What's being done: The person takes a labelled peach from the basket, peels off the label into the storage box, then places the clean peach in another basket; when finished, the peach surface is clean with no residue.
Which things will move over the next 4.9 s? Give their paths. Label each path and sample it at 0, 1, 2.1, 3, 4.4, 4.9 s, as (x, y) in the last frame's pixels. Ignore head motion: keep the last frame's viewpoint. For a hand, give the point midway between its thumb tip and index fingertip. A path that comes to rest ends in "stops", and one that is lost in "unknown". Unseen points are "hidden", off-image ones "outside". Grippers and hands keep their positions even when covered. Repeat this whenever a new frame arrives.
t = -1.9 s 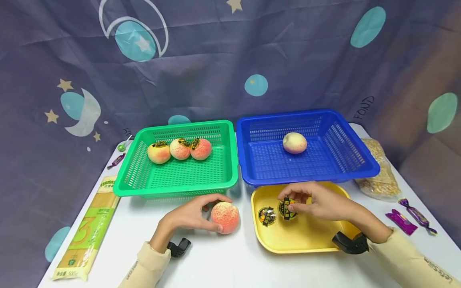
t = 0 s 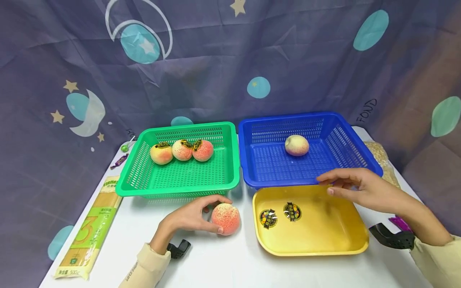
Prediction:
pink peach: (225, 219) (228, 222) (280, 165) (312, 138) (314, 161) (315, 161)
left hand: (233, 218) (234, 221) (288, 162) (320, 136) (325, 159) (326, 155)
right hand: (331, 187) (362, 156) (359, 156) (357, 157) unknown

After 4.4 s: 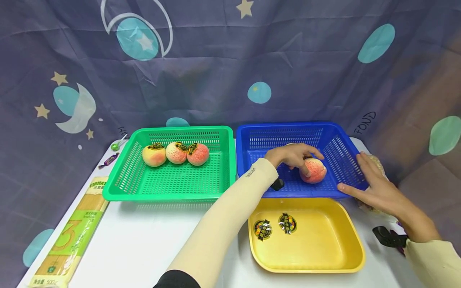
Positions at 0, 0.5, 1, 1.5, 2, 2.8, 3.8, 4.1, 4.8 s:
left hand: (324, 169) (326, 166) (321, 165) (239, 170) (154, 171) (131, 178) stops

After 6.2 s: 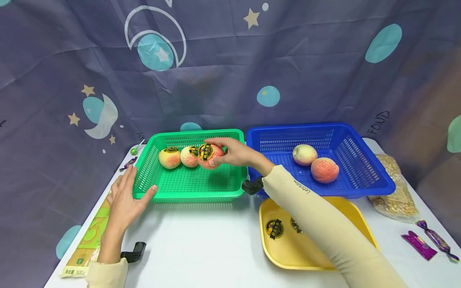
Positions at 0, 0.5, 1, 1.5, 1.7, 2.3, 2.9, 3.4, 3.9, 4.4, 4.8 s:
pink peach: (210, 156) (222, 170) (228, 194) (231, 226) (232, 230) (232, 232) (234, 231) (238, 230) (237, 229) stops
round black and yellow label: (205, 152) (217, 166) (225, 190) (227, 224) (227, 230) (227, 231) (232, 230) (240, 232) (240, 228) (251, 220) (275, 226)
left hand: (151, 177) (187, 185) (207, 207) (210, 223) (214, 225) (228, 232) (240, 230) (246, 233) (246, 229) stops
right hand: (213, 153) (225, 166) (231, 192) (233, 227) (234, 232) (234, 233) (238, 235) (243, 226) (243, 224) (253, 216) (278, 221)

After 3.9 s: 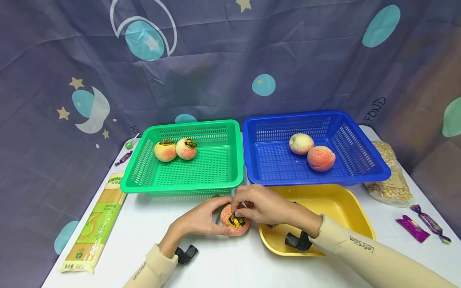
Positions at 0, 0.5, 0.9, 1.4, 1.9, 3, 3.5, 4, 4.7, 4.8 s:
pink peach: (235, 220) (234, 218) (234, 218) (234, 217) (234, 217) (234, 219) (235, 222) (237, 223) (279, 146) (285, 140)
round black and yellow label: (237, 220) (247, 211) (272, 217) (285, 227) (289, 240) (286, 238) stops
left hand: (244, 220) (244, 218) (244, 218) (243, 218) (242, 218) (243, 220) (243, 224) (243, 221) (288, 146) (295, 139)
right hand: (240, 216) (250, 207) (275, 212) (285, 220) (293, 237) (310, 212) (354, 151) (364, 154) stops

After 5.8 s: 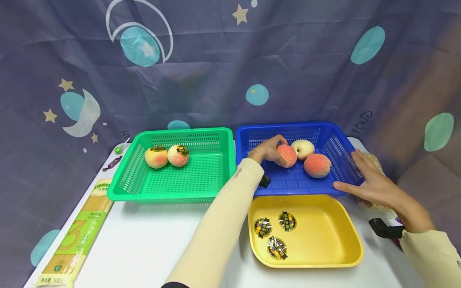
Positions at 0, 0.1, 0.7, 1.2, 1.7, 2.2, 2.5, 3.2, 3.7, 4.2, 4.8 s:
left hand: (293, 154) (294, 155) (294, 154) (291, 145) (196, 160) (139, 180) (134, 182) stops
right hand: (353, 167) (353, 167) (353, 167) (353, 167) (354, 166) (356, 157) (349, 152) (237, 144) (191, 142) (181, 143) (180, 154)

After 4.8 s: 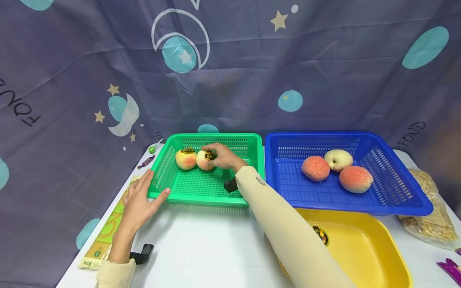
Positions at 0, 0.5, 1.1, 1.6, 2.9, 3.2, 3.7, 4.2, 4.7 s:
cream and pink peach: (206, 160) (205, 163) (204, 170) (203, 169) (244, 217) (245, 239) (244, 237) (245, 236) (244, 240)
round black and yellow label: (210, 154) (206, 163) (203, 168) (202, 167) (247, 214) (245, 235) (243, 228) (246, 228) (248, 238)
left hand: (166, 180) (166, 180) (166, 180) (166, 180) (217, 220) (224, 230) (236, 231) (252, 236) (250, 242)
right hand: (209, 157) (208, 163) (204, 169) (202, 167) (243, 212) (243, 235) (246, 226) (246, 221) (245, 232)

